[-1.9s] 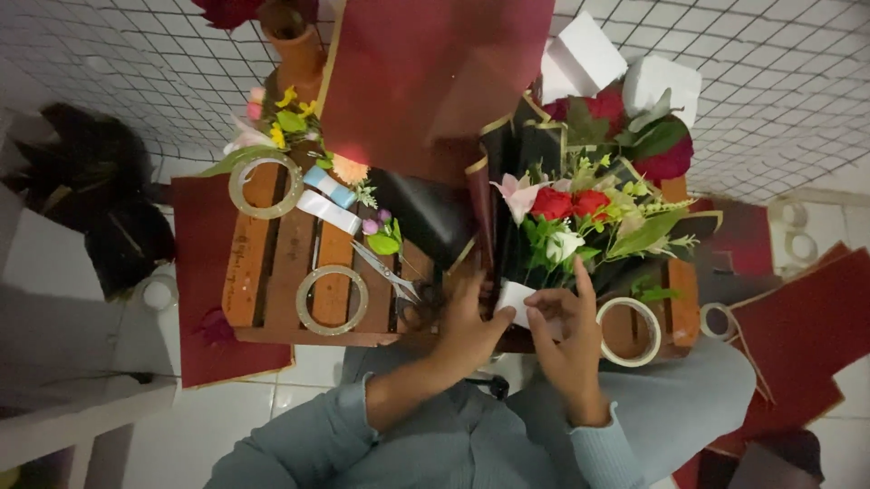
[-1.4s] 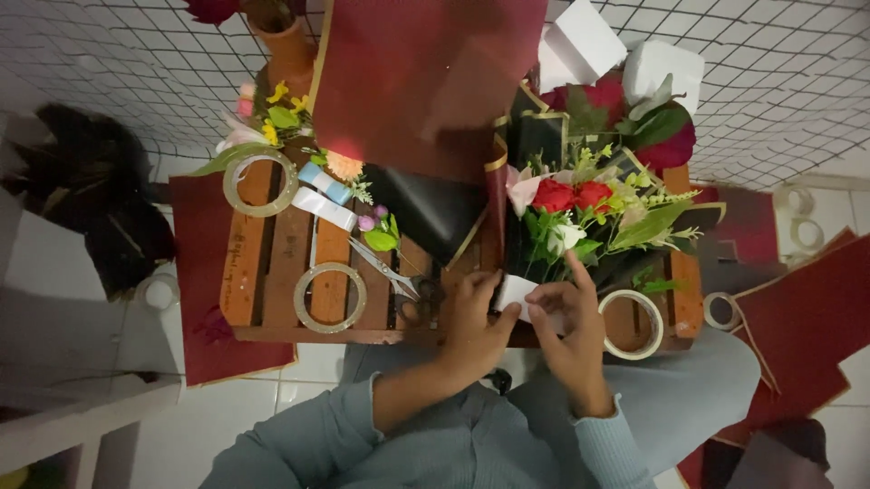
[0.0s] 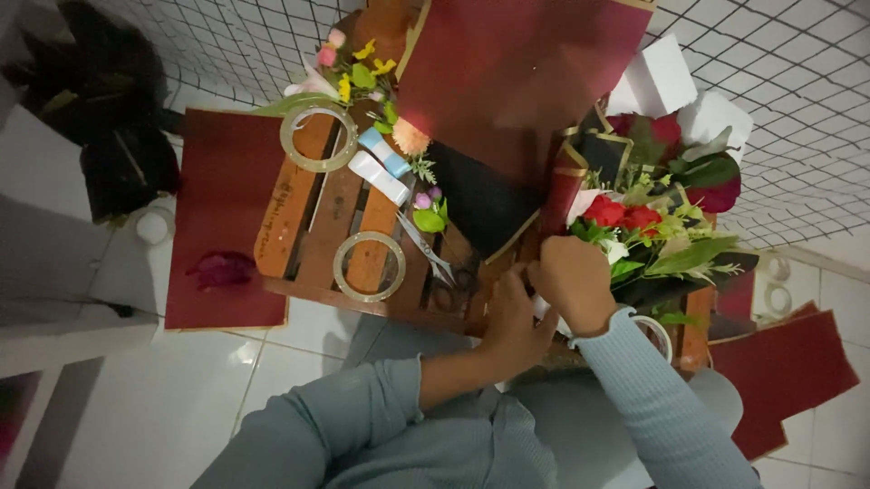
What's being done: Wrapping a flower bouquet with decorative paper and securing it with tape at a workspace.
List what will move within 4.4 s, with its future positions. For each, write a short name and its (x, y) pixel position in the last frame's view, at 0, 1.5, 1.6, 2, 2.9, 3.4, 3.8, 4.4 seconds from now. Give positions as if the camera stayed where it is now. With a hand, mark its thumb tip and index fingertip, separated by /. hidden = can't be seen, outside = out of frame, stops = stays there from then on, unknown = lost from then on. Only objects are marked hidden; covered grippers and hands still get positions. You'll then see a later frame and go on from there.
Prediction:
flower bouquet with black wrap and white foam base: (618, 234) (619, 232) (620, 233) (619, 232) (623, 234) (626, 234) (622, 235) (641, 240)
left hand: (552, 310)/(527, 272) (554, 302)/(541, 263) (557, 316)/(544, 269) (560, 302)/(535, 265) (566, 305)/(548, 278) (565, 307)/(553, 281) (559, 313)/(549, 281) (554, 318)/(533, 274)
right hand: (544, 265)/(552, 284) (538, 266)/(547, 293) (536, 262)/(548, 292) (578, 275)/(570, 269) (593, 322)/(618, 316) (592, 321)/(618, 314) (586, 327)/(598, 318) (599, 343)/(615, 332)

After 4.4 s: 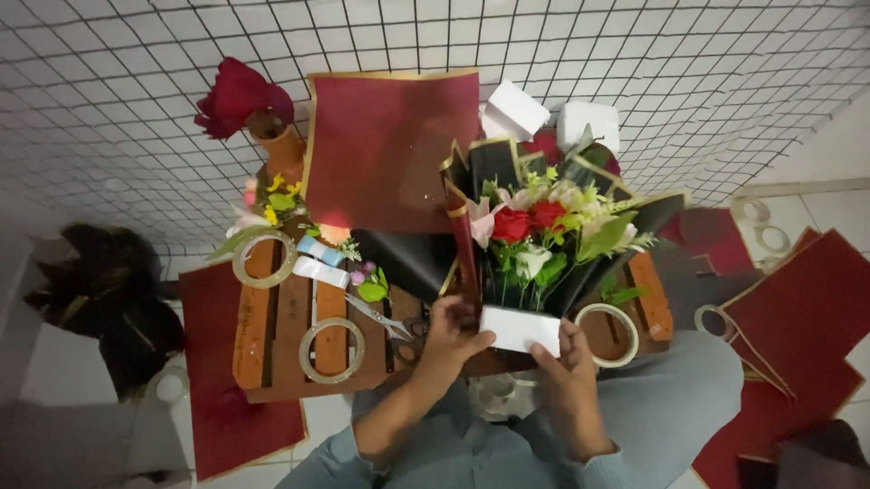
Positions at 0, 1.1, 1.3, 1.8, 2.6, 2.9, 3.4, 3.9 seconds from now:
flower bouquet with black wrap and white foam base: (533, 240) (524, 233) (517, 234) (527, 239) (520, 232) (493, 217) (346, 247) (304, 259)
left hand: (490, 334)/(466, 303) (468, 276)/(433, 263) (448, 261)/(440, 287) (410, 199)/(399, 164) (370, 215)/(365, 186) (474, 326)/(439, 282) (359, 362)/(323, 327) (298, 333)/(265, 332)
right hand: (533, 341)/(549, 326) (510, 327)/(524, 301) (507, 330)/(523, 310) (515, 334)/(550, 336) (516, 324)/(538, 274) (507, 318)/(522, 269) (391, 353)/(406, 295) (401, 302)/(394, 280)

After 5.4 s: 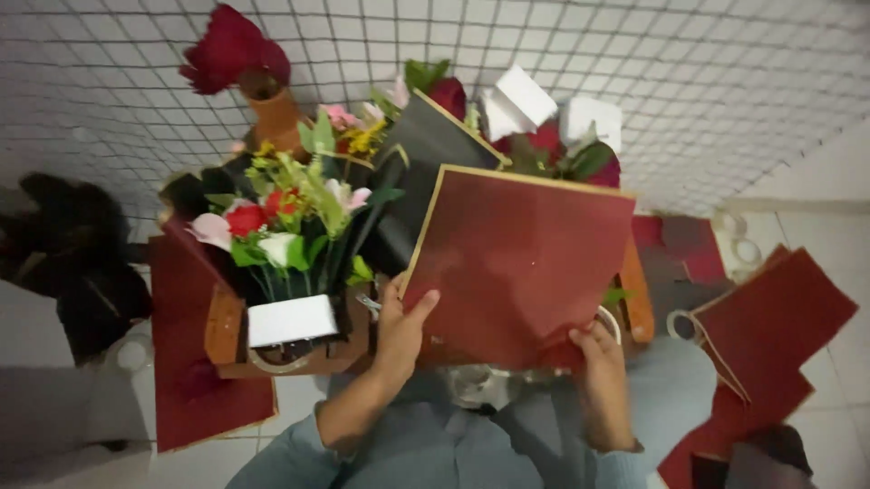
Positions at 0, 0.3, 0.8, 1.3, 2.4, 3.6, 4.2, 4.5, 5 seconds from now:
maroon gold-edged wrapping sheet: (514, 266) (515, 289) (512, 283) (509, 281) (509, 283) (506, 297) (523, 298) (527, 314) (556, 284)
white tape roll: (602, 329) (602, 329) (602, 329) (602, 329) (620, 279) (632, 273) stops
left hand: (432, 291)/(414, 272) (431, 318)/(430, 291) (427, 316)/(421, 292) (430, 322)/(420, 299) (443, 338)/(439, 310) (432, 356)/(429, 340) (479, 359)/(491, 358) (503, 373)/(509, 389) (466, 335)/(465, 332)
right hand: (572, 331)/(567, 322) (593, 323)/(588, 310) (537, 317)/(568, 281) (467, 329)/(511, 285) (614, 305)/(607, 285) (574, 254)/(603, 216) (524, 299)/(522, 293) (479, 325)/(476, 317) (663, 284)/(672, 281)

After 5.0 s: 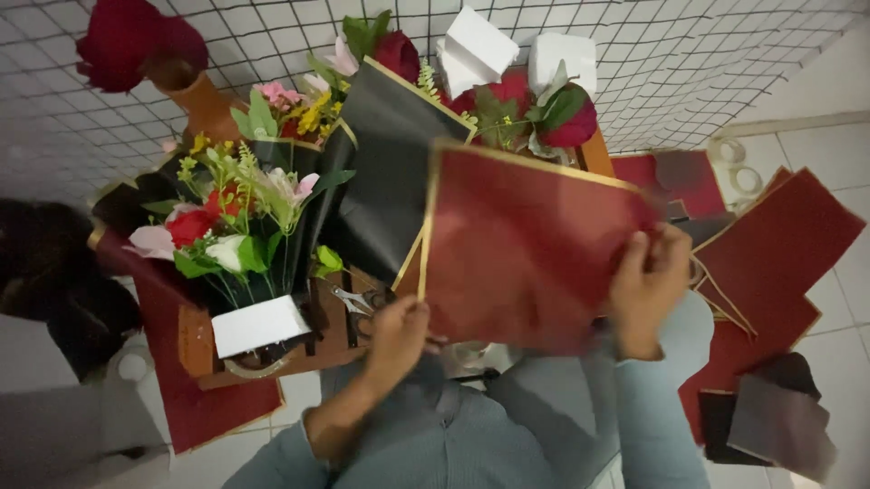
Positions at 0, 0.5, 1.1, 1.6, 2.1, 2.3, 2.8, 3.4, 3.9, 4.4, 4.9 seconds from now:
flower bouquet with black wrap and white foam base: (239, 231) (239, 231) (239, 231) (239, 231) (239, 231) (239, 231) (239, 231) (239, 231) (239, 231) (226, 240) (221, 238)
maroon gold-edged wrapping sheet: (530, 251) (528, 271) (484, 282) (492, 276) (498, 271) (499, 272) (498, 279) (495, 280) (483, 262) stops
white tape roll: (604, 234) (604, 234) (604, 234) (604, 234) (604, 234) (604, 234) (604, 234) (531, 271) (512, 287) stops
left hand: (443, 316)/(444, 311) (440, 272)/(436, 229) (496, 321)/(485, 271) (459, 297)/(472, 273) (475, 326)/(485, 302) (477, 327)/(483, 303) (483, 328)/(480, 299) (480, 326)/(479, 295) (451, 327)/(457, 309) (225, 377)/(198, 335) (234, 357)/(205, 322)
right hand: (646, 236)/(655, 232) (630, 295)/(634, 288) (517, 334)/(508, 295) (498, 342)/(479, 301) (498, 340)/(489, 289) (464, 348)/(488, 286) (576, 287)/(587, 251) (561, 310)/(546, 298) (515, 309)/(496, 298) (302, 396)/(302, 389) (284, 391)/(280, 383)

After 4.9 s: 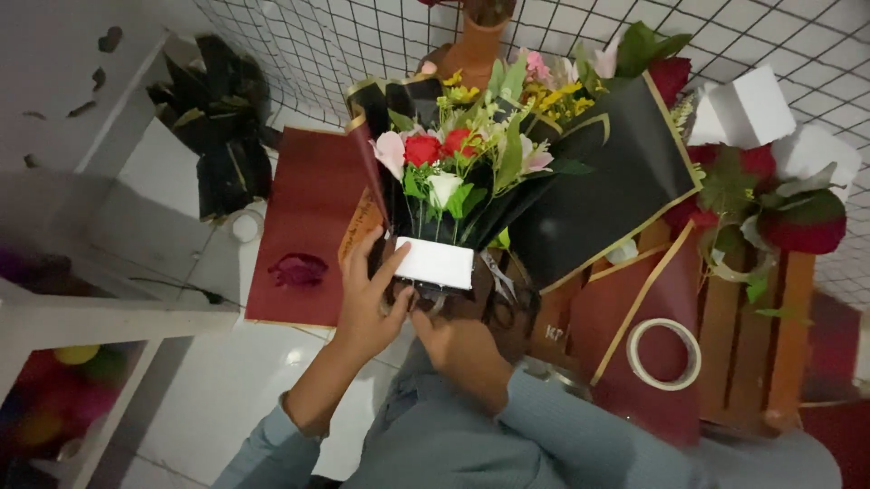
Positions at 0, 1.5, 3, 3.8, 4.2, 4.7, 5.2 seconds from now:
flower bouquet with black wrap and white foam base: (446, 174) (487, 185) stops
clear tape roll: (419, 296) (624, 325) (659, 333) (667, 332) (664, 334) (656, 331) (668, 295)
left hand: (408, 282)/(410, 241) (624, 323)/(629, 333) (645, 323)/(611, 321) (663, 332)/(633, 327) (672, 341)/(636, 334) (664, 334)/(636, 331) (654, 345)/(655, 323)
right hand: (423, 332)/(423, 323) (635, 327)/(622, 343) (668, 349)/(661, 361) (673, 348)/(656, 359) (649, 352)/(645, 347) (651, 353)/(643, 348) (675, 330)/(707, 301)

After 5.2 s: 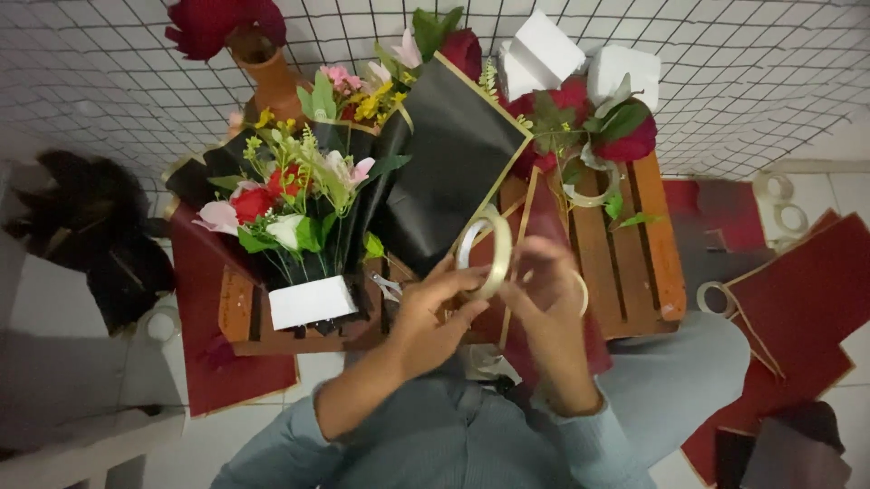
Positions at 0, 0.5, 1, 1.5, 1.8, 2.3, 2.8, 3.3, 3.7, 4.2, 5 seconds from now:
clear tape roll: (483, 253) (481, 249) (480, 258) (481, 257) (482, 258) (479, 257) (481, 258) (482, 259) (483, 258) (484, 258) (434, 287)
left hand: (493, 300)/(488, 281) (490, 294)/(507, 288) (487, 303)/(507, 288) (490, 301)/(511, 293) (490, 301)/(501, 296) (493, 301)/(495, 295) (498, 299)/(503, 294) (492, 302)/(504, 291) (494, 300)/(504, 291) (495, 297)/(505, 290) (452, 318)/(455, 310)
right hand: (500, 281)/(520, 244) (500, 289)/(489, 290) (494, 289)/(478, 291) (499, 287)/(479, 280) (504, 297)/(479, 283) (491, 297)/(475, 286) (498, 297)/(481, 289) (497, 292)/(485, 285) (499, 297)/(484, 285) (504, 293)/(484, 281) (447, 306)/(448, 291)

